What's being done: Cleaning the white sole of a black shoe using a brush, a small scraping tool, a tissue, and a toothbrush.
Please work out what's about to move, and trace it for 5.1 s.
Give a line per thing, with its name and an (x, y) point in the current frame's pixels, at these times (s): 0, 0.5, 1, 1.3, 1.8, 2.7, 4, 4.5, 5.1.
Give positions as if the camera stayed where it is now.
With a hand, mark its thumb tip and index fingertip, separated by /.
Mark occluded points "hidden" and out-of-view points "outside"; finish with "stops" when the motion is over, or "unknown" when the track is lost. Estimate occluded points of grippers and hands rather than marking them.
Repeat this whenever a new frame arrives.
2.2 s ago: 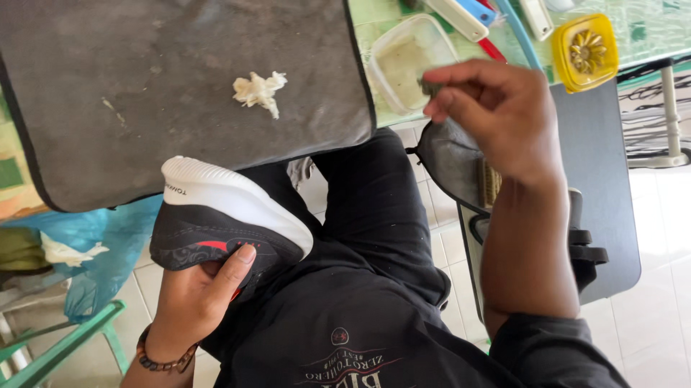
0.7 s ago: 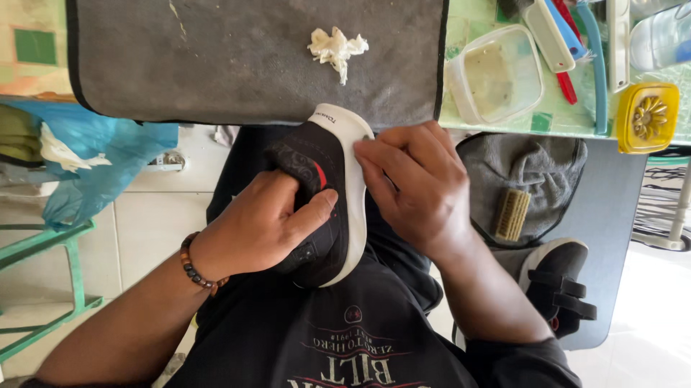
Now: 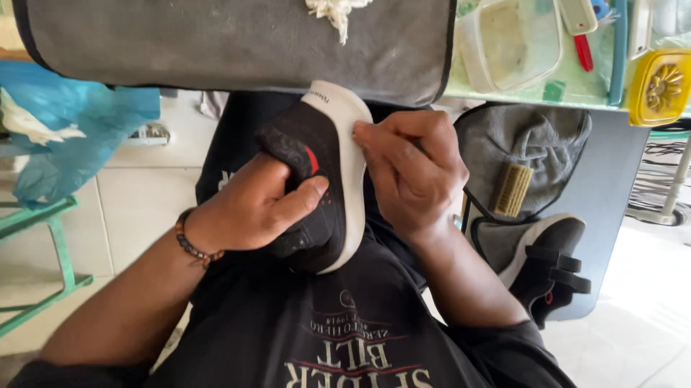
black shoe with white sole: (318, 178) (307, 191) (275, 196) (279, 198) (280, 198) (286, 206) (293, 206) (299, 215) (318, 202)
small dark green scraping pad: (353, 175) (341, 213) (326, 227) (319, 234) hidden hidden hidden (333, 234) hidden
left hand: (318, 182)/(312, 194) (299, 234)/(302, 214) (273, 208)/(287, 171) (279, 200)/(289, 168) (282, 193)/(291, 174) (285, 194)/(295, 179) (287, 190)/(299, 180) (299, 207)/(306, 175) (294, 221)/(309, 189)
right hand: (361, 147)/(363, 148) (349, 224)/(341, 218) (326, 252)/(325, 249) (323, 246)/(330, 249) (314, 245)/(326, 251) (312, 249)/(329, 256) (313, 286)/(327, 283) (333, 242)/(342, 247) (349, 225)/(352, 227)

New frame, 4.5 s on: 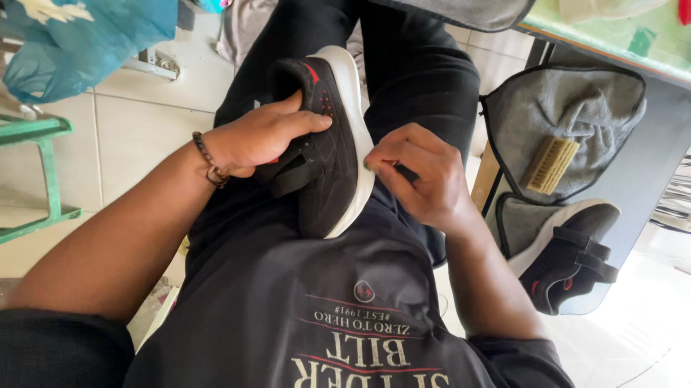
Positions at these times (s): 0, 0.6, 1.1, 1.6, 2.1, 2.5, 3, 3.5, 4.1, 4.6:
black shoe with white sole: (327, 145) (353, 129) (342, 135) (369, 138) (370, 141) (395, 73) (342, 40) outside (292, 29) (322, 53)
small dark green scraping pad: (368, 164) hidden hidden hidden hidden (486, 57) (453, 55) (441, 51) (407, 66) hidden
left hand: (331, 131)/(339, 104) (325, 145)/(344, 115) (336, 158)/(344, 150) (350, 182)/(332, 179) (363, 186)/(328, 179) (391, 169)/(389, 146) (424, 134)/(369, 85) (409, 100)/(354, 105) (385, 104)/(335, 97) (388, 127)/(343, 87)
right hand: (368, 172)/(376, 181) (394, 149)/(396, 154) (396, 83)/(398, 92) (426, 95)/(425, 101) (445, 77)/(441, 84) (515, 60)/(502, 59) (463, 67)/(459, 74) (454, 66)/(447, 77) (421, 74)/(420, 78) (423, 88)/(417, 92)

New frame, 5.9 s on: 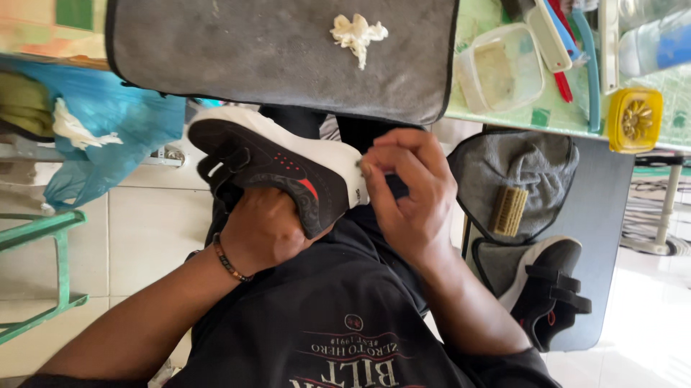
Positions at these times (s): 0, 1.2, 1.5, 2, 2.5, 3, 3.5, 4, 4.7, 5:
black shoe with white sole: (283, 164) (334, 162) (332, 153) (242, 108) (258, 111) (289, 151) (308, 201) (307, 206) (288, 212) (290, 213)
small dark green scraping pad: (361, 165) (365, 160) (364, 156) (380, 126) (388, 89) (397, 51) stops
crumpled white tissue: (357, 34) (357, 34) (357, 34) (357, 34) (345, 32) (330, 65) (310, 109) (348, 215) (337, 254) (340, 256)
left hand: (329, 218)/(312, 208) (328, 149)/(336, 156) (320, 126)/(329, 138) (196, 74)/(223, 70) (235, 83)/(253, 106) (261, 105)/(257, 151) (300, 171)/(314, 185) (292, 185)/(308, 197) (286, 220)/(298, 201) (284, 224)/(299, 208)
right hand: (370, 168)/(369, 173) (375, 165)/(367, 169) (374, 165)/(367, 168) (391, 134)/(390, 140) (349, 50)/(347, 23) (300, 87)/(289, 76) (324, 128)/(315, 121) (351, 234)/(345, 233) (340, 267)/(339, 264) (342, 264)/(340, 260)

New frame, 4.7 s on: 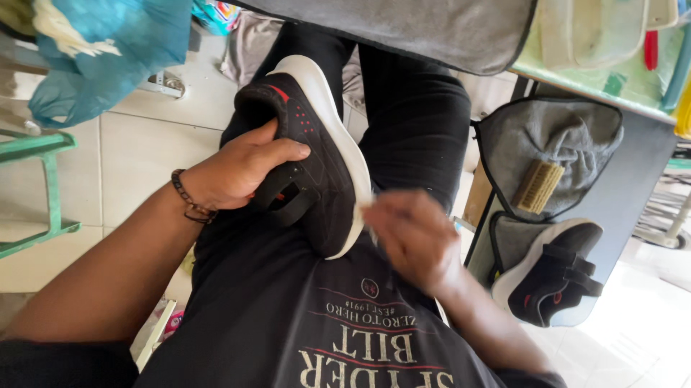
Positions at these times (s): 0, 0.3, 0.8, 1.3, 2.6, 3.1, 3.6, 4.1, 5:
black shoe with white sole: (311, 156) (312, 158) (318, 165) (340, 163) (422, 85) (360, 72) (358, 85) (334, 118) (276, 123)
crumpled white tissue: (365, 209) (369, 211) (362, 229) (380, 159) (490, 52) (436, 86) (383, 148) (401, 167) outside
left hand: (310, 165)/(323, 145) (305, 170)/(321, 154) (312, 162)/(323, 147) (333, 180)/(351, 166) (401, 191)/(422, 152) (413, 155)/(384, 103) (390, 146)/(355, 69) (363, 179)/(350, 116) (162, 102)/(276, 75)
right hand: (367, 223)/(365, 220) (370, 221)/(367, 216) (368, 229)/(360, 228) (388, 168)/(385, 164) (520, 45)/(524, 38) (471, 83)/(462, 79) (412, 154)/(403, 147) (438, 157)/(438, 145) (351, 201)/(356, 103)

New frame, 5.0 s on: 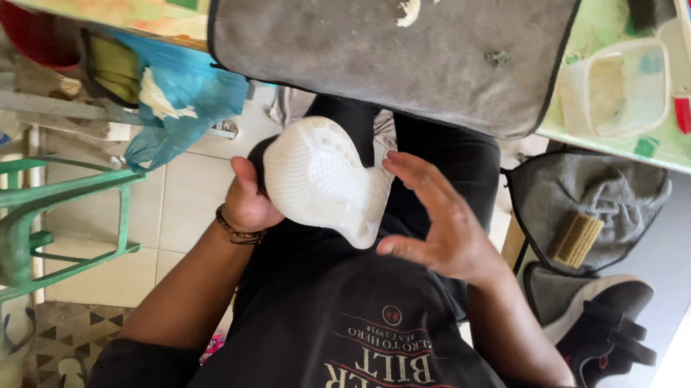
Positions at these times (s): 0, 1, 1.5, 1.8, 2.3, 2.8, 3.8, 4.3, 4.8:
black shoe with white sole: (322, 181) (356, 183) (355, 204) (359, 200) (364, 204) (356, 200) (316, 157) (322, 163) (339, 164)
left hand: (235, 167)/(324, 140) (355, 250)/(356, 232) (331, 225)/(357, 227) (331, 196)/(373, 202) (325, 196)/(367, 203) (310, 192)/(343, 185) (273, 141)/(302, 162) (279, 149)/(307, 161) (301, 146)/(316, 151)
right hand: (383, 256)/(391, 169) (429, 207)/(390, 197) (435, 191)/(387, 201) (449, 238)/(404, 175) (423, 200)/(383, 192) (439, 193)/(403, 156) (680, 82)/outside outside outside

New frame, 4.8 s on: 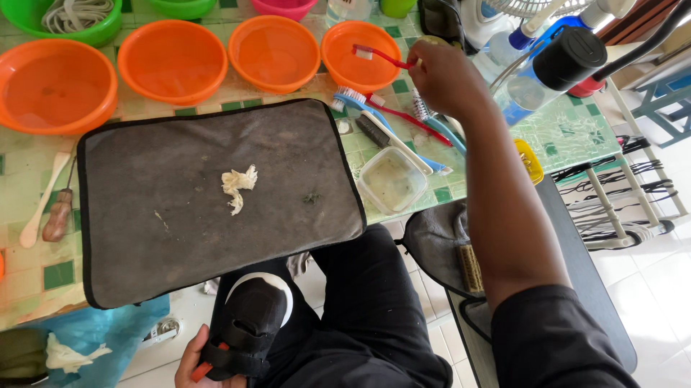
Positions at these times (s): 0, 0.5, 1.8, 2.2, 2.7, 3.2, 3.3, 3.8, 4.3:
black shoe with white sole: (246, 325) (248, 316) (252, 318) (253, 319) (250, 320) (251, 314) (255, 326) outside outside
red toothbrush: (399, 64) (411, 117) (427, 101) (391, 69) (404, 70) (404, 74) (421, 76) (373, 344) outside
left hand: (204, 332)/(222, 326) (210, 322)/(235, 308) (214, 324)/(236, 309) (214, 326)/(235, 313) (212, 325)/(240, 311) (214, 327)/(244, 311) (215, 331)/(248, 314) (276, 370)/(310, 377) (297, 377)/(328, 377)
right hand: (420, 73)/(413, 76) (421, 128)/(423, 122) (441, 112)/(431, 118) (408, 71)/(411, 75) (419, 83)/(420, 92) (427, 85)/(427, 97) (438, 81)/(438, 97) (380, 326)/(406, 309) outside/(402, 368)

